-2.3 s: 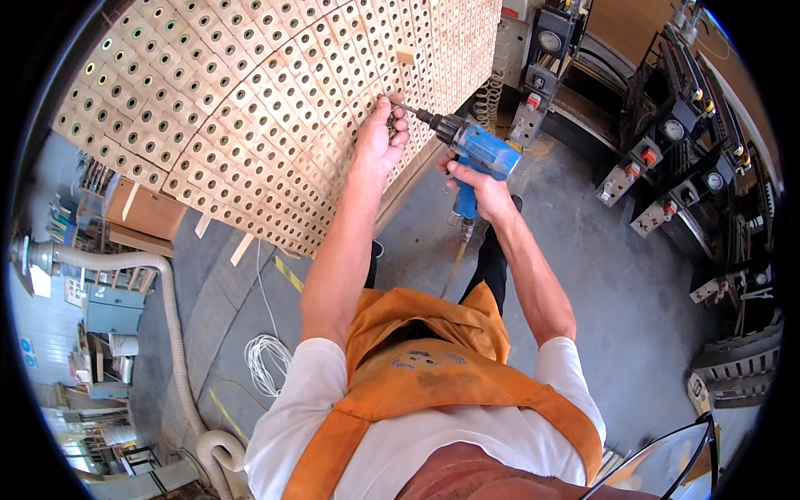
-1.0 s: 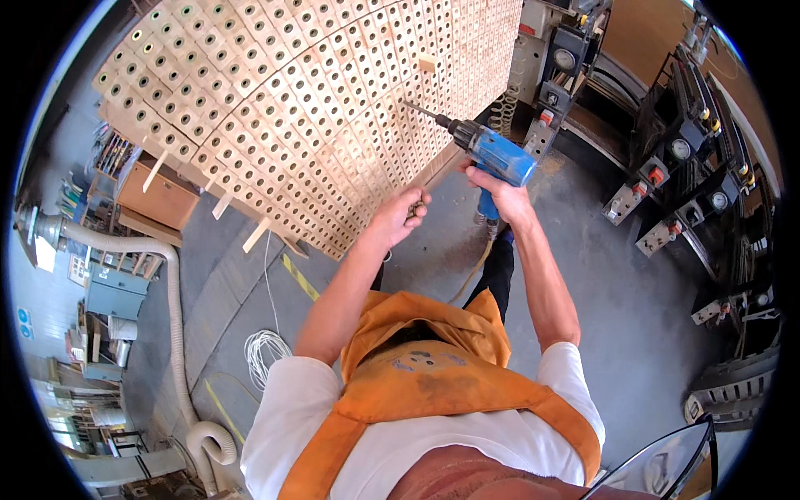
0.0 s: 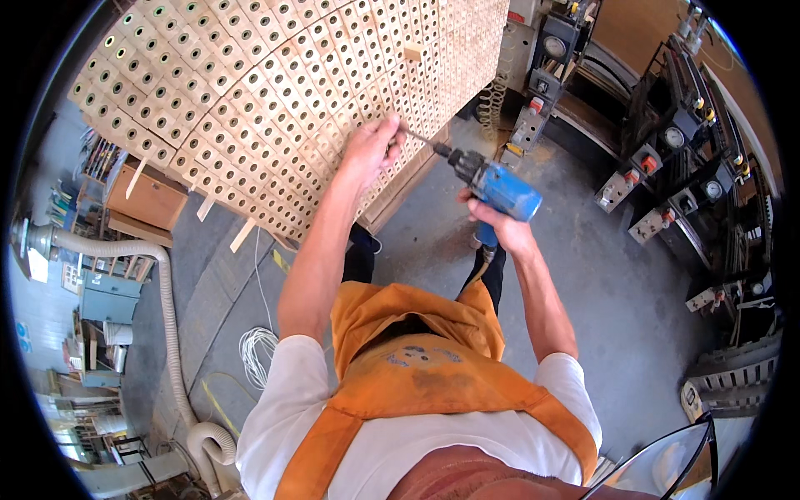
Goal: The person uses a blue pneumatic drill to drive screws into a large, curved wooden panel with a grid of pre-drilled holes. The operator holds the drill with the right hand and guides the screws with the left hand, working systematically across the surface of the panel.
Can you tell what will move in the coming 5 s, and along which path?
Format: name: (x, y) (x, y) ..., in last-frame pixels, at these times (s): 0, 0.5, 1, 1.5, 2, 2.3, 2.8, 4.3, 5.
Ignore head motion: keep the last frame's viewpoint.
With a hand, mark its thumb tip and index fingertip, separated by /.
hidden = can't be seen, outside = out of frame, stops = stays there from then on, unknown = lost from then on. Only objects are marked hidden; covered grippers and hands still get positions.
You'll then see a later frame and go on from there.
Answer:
blue pneumatic drill: (502, 190) (477, 136) (478, 137) (513, 166) (481, 130) (482, 129) (487, 229) (445, 250) (439, 234)
handful of brass insert screws: (390, 145) (388, 137) (395, 162) (396, 139) (396, 130) (411, 204) (405, 267) (380, 214) (377, 262)
left hand: (396, 115)/(406, 128) (390, 112)/(404, 112) (396, 140)/(408, 137) (403, 108)/(413, 114) (404, 107)/(415, 107) (421, 184)/(430, 189) (409, 252)/(415, 258) (379, 190)/(389, 194) (380, 242)/(388, 241)
right hand: (471, 203)/(467, 189) (448, 155)/(445, 142) (450, 155)/(449, 142) (486, 180)/(482, 169) (454, 148)/(452, 135) (453, 146)/(451, 134) (463, 241)/(461, 231) (425, 254)/(423, 247) (417, 242)/(415, 236)

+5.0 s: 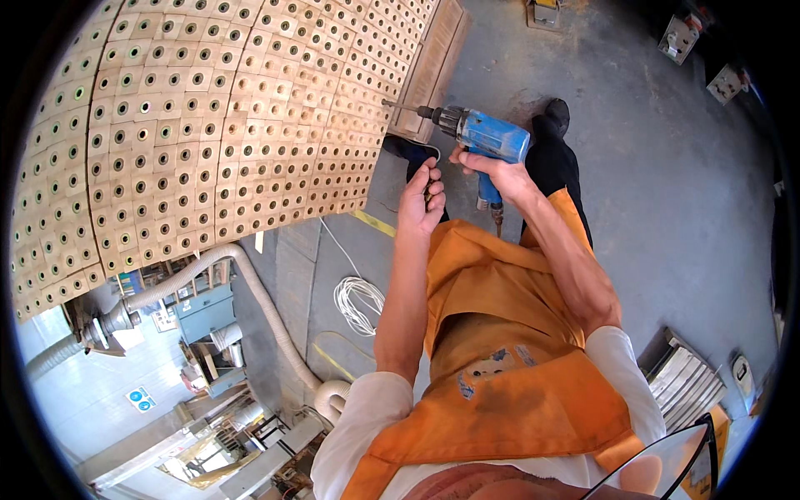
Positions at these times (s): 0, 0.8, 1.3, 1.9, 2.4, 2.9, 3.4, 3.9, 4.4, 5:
blue pneumatic drill: (490, 137) (519, 158) (489, 151) (492, 151) (510, 168) (489, 162) (484, 161) (506, 178) (487, 174) (478, 172)
handful of brass insert screws: (428, 191) (405, 155) (417, 163) (420, 189) (400, 163) (407, 164) (433, 210) (391, 178) (393, 166) (431, 212)
left hand: (422, 167)/(432, 161) (394, 125)/(408, 129) (411, 139)/(420, 135) (416, 165)/(422, 159) (388, 135)/(400, 132) (400, 140)/(409, 133) (425, 187)/(440, 186) (376, 155)/(391, 151) (374, 142)/(387, 134) (425, 191)/(434, 182)
right hand: (464, 156)/(460, 149) (497, 181)/(489, 169) (463, 170)/(458, 164) (466, 169)/(461, 158) (485, 191)/(479, 177) (462, 181)/(457, 173) (459, 182)/(453, 171) (483, 202)/(475, 188) (461, 195)/(457, 183) (453, 192)/(448, 184)

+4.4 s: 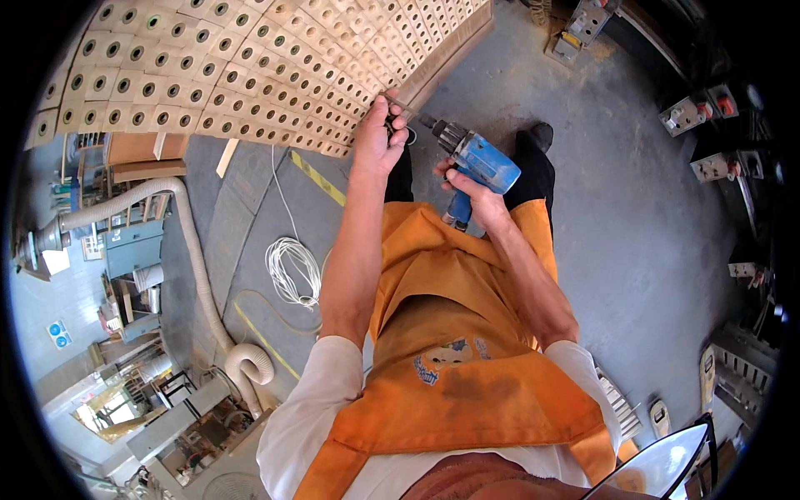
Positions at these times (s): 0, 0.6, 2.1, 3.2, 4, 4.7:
blue pneumatic drill: (482, 161) (474, 156) (477, 152) (489, 157) (491, 149) (495, 146)
handful of brass insert screws: (389, 126) (407, 183) (412, 187) (391, 112) (393, 151) (396, 104)
left hand: (379, 97)/(394, 94) (409, 161)/(419, 156) (411, 164)/(422, 166) (384, 81)/(402, 84) (394, 121)/(405, 119) (393, 74)/(406, 71)
right hand: (452, 173)/(450, 161) (444, 168)/(441, 159) (445, 163)/(441, 155) (457, 166)/(456, 153) (459, 160)/(456, 149) (466, 154)/(462, 141)

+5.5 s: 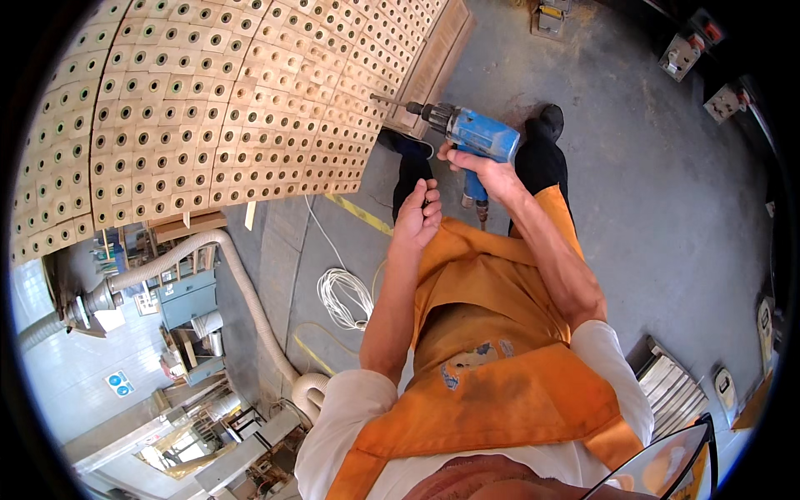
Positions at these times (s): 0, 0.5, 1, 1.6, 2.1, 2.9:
blue pneumatic drill: (480, 135) (510, 150) (504, 141) (487, 124) (510, 143) (517, 153)
handful of brass insert screws: (424, 205) (388, 145) (395, 123) (425, 163) (408, 159) (404, 132)
left hand: (421, 183)/(432, 183) (376, 118)/(392, 113) (386, 97)/(397, 90) (420, 142)/(431, 144) (402, 133)/(417, 139) (397, 105)/(411, 108)
right hand: (453, 154)/(449, 144) (486, 172)/(477, 161) (476, 154)/(470, 146) (458, 142)/(456, 131) (481, 157)/(476, 146) (490, 171)/(485, 160)

